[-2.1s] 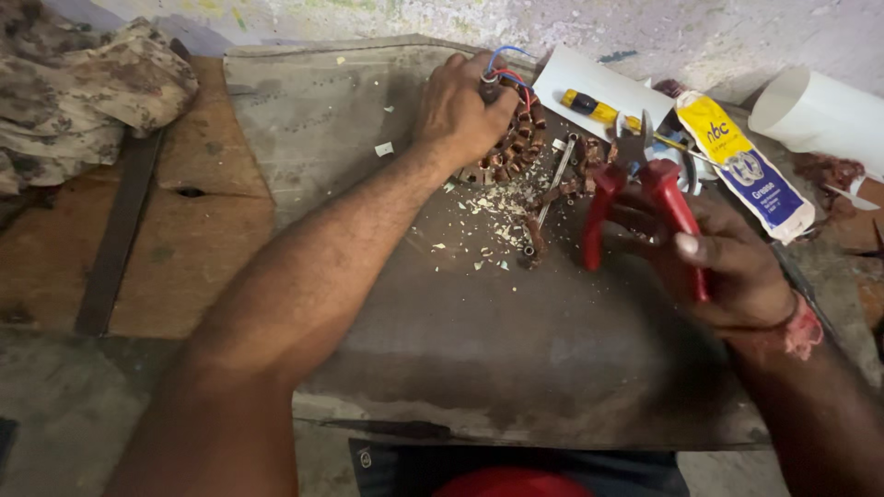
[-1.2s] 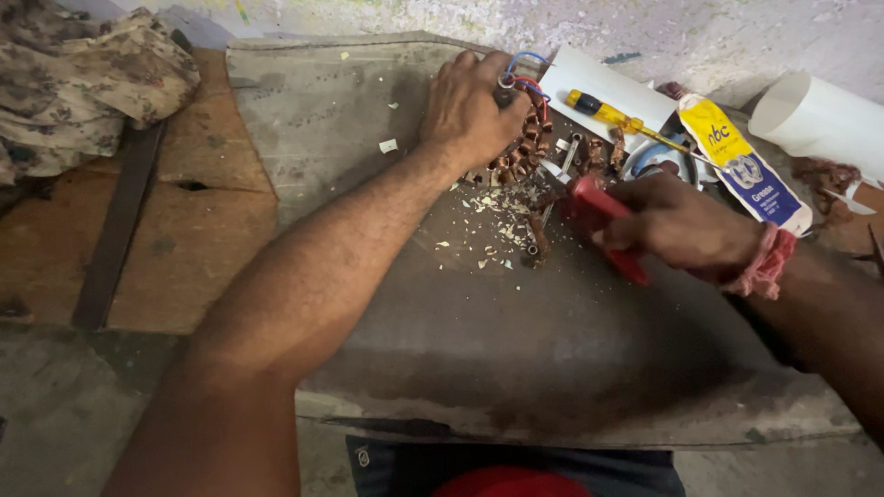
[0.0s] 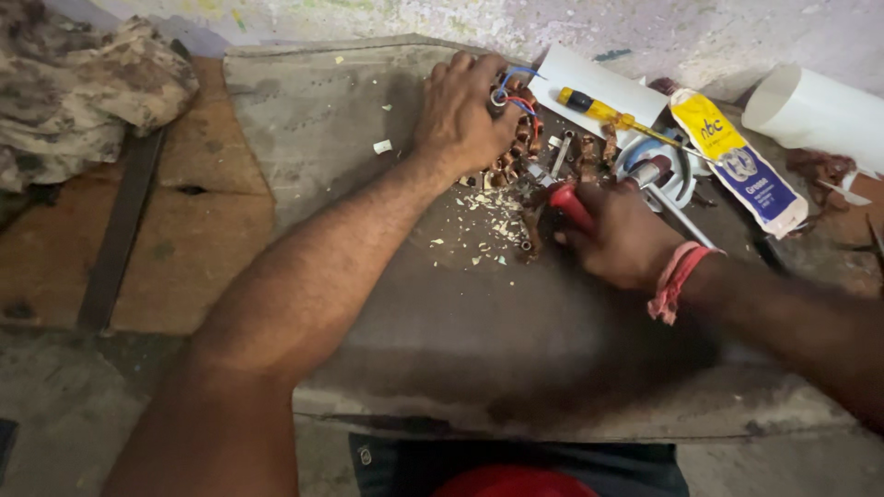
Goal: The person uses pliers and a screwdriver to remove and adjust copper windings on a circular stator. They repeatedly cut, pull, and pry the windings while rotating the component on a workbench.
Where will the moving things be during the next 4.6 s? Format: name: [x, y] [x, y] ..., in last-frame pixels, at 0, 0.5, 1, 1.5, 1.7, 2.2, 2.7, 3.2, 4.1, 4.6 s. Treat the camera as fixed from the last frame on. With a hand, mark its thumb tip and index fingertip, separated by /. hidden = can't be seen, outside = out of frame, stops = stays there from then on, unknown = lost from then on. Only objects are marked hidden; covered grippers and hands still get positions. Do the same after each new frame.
circular stator with copper windings: [499, 141] [502, 144] [496, 134] [502, 132] [496, 134] [492, 122] [511, 92] [541, 83] [502, 123] [500, 125]
red-handled cutting pliers: [569, 202] [567, 197] [562, 185] [626, 176] [629, 178] [621, 188] [644, 205] hidden hidden hidden
left hand: [514, 111]/[499, 65] [516, 120]/[506, 71] [498, 95]/[491, 107] [507, 84]/[497, 78] [500, 86]/[498, 72] [488, 81]/[490, 62] [478, 40]/[475, 27] [532, 147]/[509, 3] [508, 82]/[490, 71] [503, 77]/[481, 110]
right hand: [562, 236]/[577, 209] [557, 229]/[565, 214] [581, 228]/[581, 176] [602, 214]/[630, 194] [624, 221]/[669, 176] [599, 223]/[646, 178] [538, 168]/[559, 119] [560, 128]/[571, 88] [555, 141]/[566, 116] [550, 151]/[539, 108]

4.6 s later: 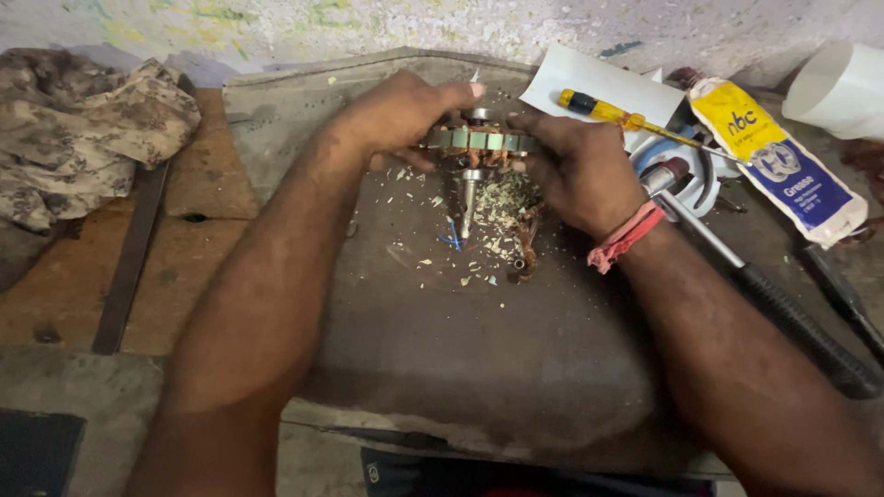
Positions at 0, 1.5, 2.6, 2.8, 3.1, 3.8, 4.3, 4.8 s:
circular stator with copper windings: [475, 141] [470, 121] [478, 137] [488, 129] [494, 134] [491, 133] [494, 137] [496, 139]
red-handled cutting pliers: hidden [590, 208] [626, 200] [628, 197] [615, 191] [561, 230] stops
left hand: [473, 91]/[461, 124] [441, 39]/[457, 65] [503, 90]/[474, 84] [500, 84]/[471, 85] [512, 100]/[521, 85] [501, 94]/[515, 84] [509, 107]/[520, 90] [512, 110]/[522, 99]
right hand: [529, 165]/[512, 121] [585, 239]/[628, 208] [624, 224]/[599, 191] [624, 221]/[602, 189] [628, 235]/[600, 192] [612, 264]/[553, 237] [624, 250]/[551, 228] [628, 240]/[554, 224]

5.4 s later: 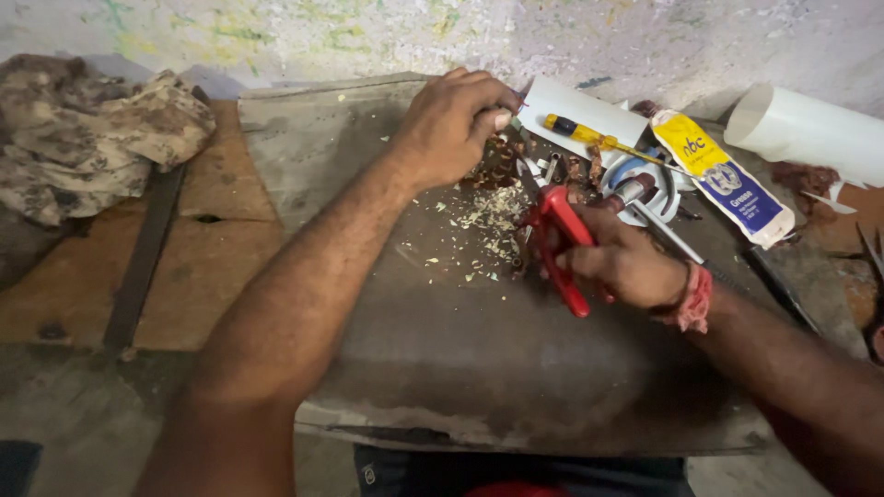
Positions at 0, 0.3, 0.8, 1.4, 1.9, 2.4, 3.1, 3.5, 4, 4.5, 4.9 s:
red-handled cutting pliers: [555, 221] [581, 218] [588, 194] [578, 199] [586, 198] [580, 200] [587, 193] [577, 190] [582, 174] [593, 245] [602, 230]
left hand: [498, 121]/[509, 114] [501, 115]/[515, 107] [512, 121]/[519, 112] [520, 127]/[520, 126] [520, 133]/[522, 127] [508, 125]/[516, 121] [516, 128]/[520, 125] [514, 115]/[521, 108] [506, 108]/[507, 101] [501, 96]/[503, 87] [495, 93]/[501, 81]
right hand: [570, 266]/[544, 247] [611, 262]/[563, 239] [607, 223]/[600, 233] [590, 227]/[585, 185] [585, 221]/[606, 232] [570, 237]/[587, 215] [578, 221]/[591, 234] [577, 218]/[586, 169] [581, 194]/[584, 163] [568, 207]/[595, 202] [507, 136]/[523, 129]

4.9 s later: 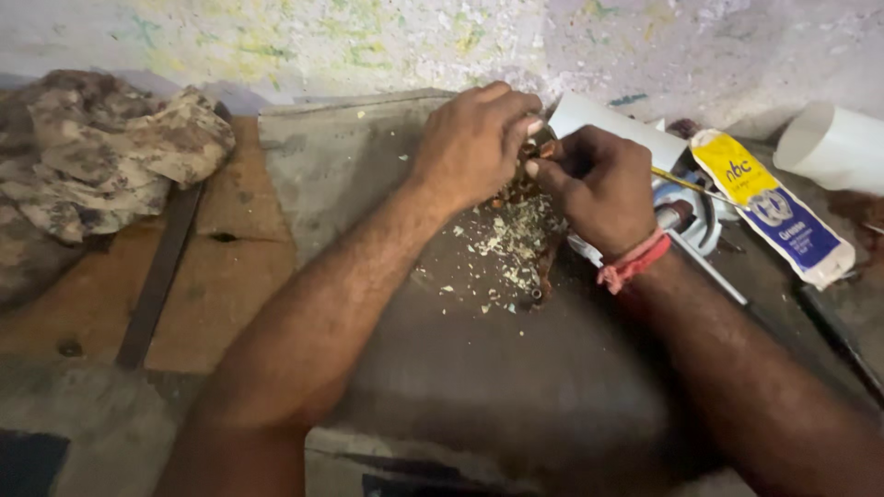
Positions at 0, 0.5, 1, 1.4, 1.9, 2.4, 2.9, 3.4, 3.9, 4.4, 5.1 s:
yellow and black screwdriver: [628, 163] [628, 163] [628, 163] [628, 163] [631, 165] [704, 93] [688, 221] [713, 183] [699, 199] [773, 171] [628, 244]
left hand: [526, 123]/[533, 110] [531, 124]/[545, 117] [536, 139]/[543, 126] [523, 140]/[525, 123] [529, 146]/[533, 126] [536, 141]/[533, 131] [528, 127]/[518, 135] [525, 116]/[512, 133] [522, 122]/[509, 136] [523, 125]/[519, 130] [537, 142]/[543, 133]
right hand: [538, 167]/[554, 160] [545, 176]/[554, 179] [543, 224]/[550, 212] [602, 258]/[628, 215] [666, 187]/[658, 174] [693, 136]/[699, 121] [620, 185]/[643, 198] [649, 163]/[665, 163] [630, 181]/[645, 185] [702, 134]/[712, 145] [589, 185]/[607, 197]

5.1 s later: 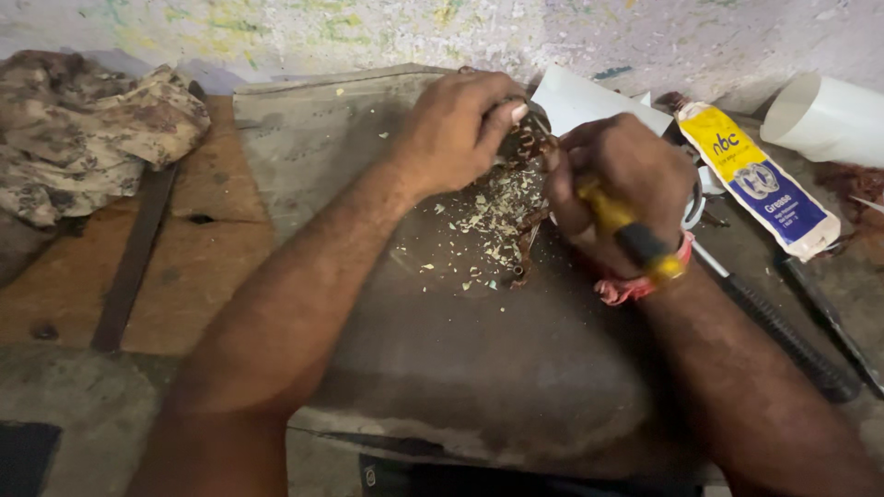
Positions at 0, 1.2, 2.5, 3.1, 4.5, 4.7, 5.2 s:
red-handled cutting pliers: [616, 254] [616, 254] [616, 254] [616, 254] [623, 257] [631, 251] [636, 227]
yellow and black screwdriver: [605, 210] [720, 107] [608, 188] [645, 124] [616, 159] stops
left hand: [515, 109]/[522, 99] [523, 109]/[519, 95] [516, 111]/[516, 104] [483, 97]/[499, 95] [515, 119]/[517, 103] [514, 117]/[519, 99] [525, 138]/[526, 113]
right hand: [565, 150]/[584, 162] [663, 89]/[663, 102] [568, 136]/[591, 150] [621, 152]/[654, 119] [625, 295]/[643, 266] [638, 270]/[660, 256] [616, 256]/[616, 253]

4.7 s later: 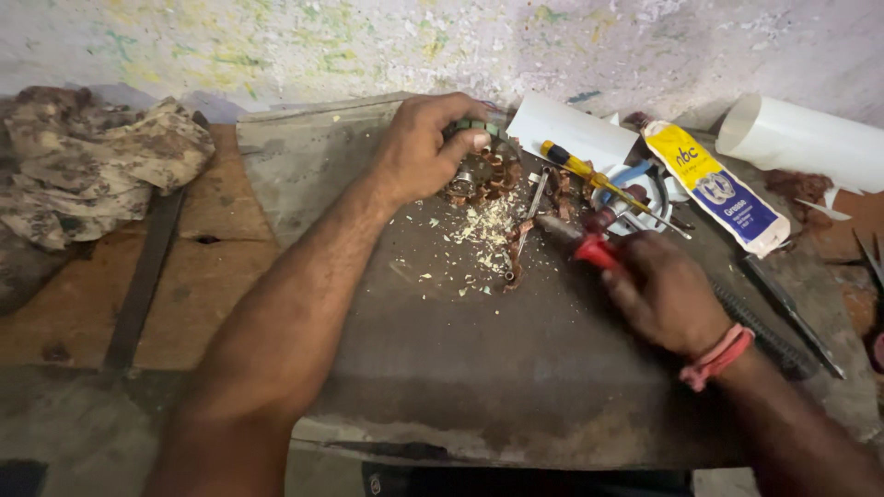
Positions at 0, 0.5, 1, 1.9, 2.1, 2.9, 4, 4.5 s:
red-handled cutting pliers: [597, 253] [598, 230] [575, 213] [561, 212] [560, 209] [569, 206] [560, 208] [558, 193]
left hand: [485, 137]/[489, 121] [497, 156]/[497, 134] [503, 165]/[500, 138] [512, 148]/[491, 129] [511, 142]/[495, 119] [515, 162]/[495, 147] [516, 142]/[498, 114] [510, 140]/[497, 114]
right hand: [609, 272]/[628, 259] [586, 260]/[587, 258] [605, 241]/[570, 235] [573, 254]/[571, 227] [580, 250]/[579, 205] [576, 218]/[576, 236] [566, 236]/[564, 205] [582, 225]/[581, 172]

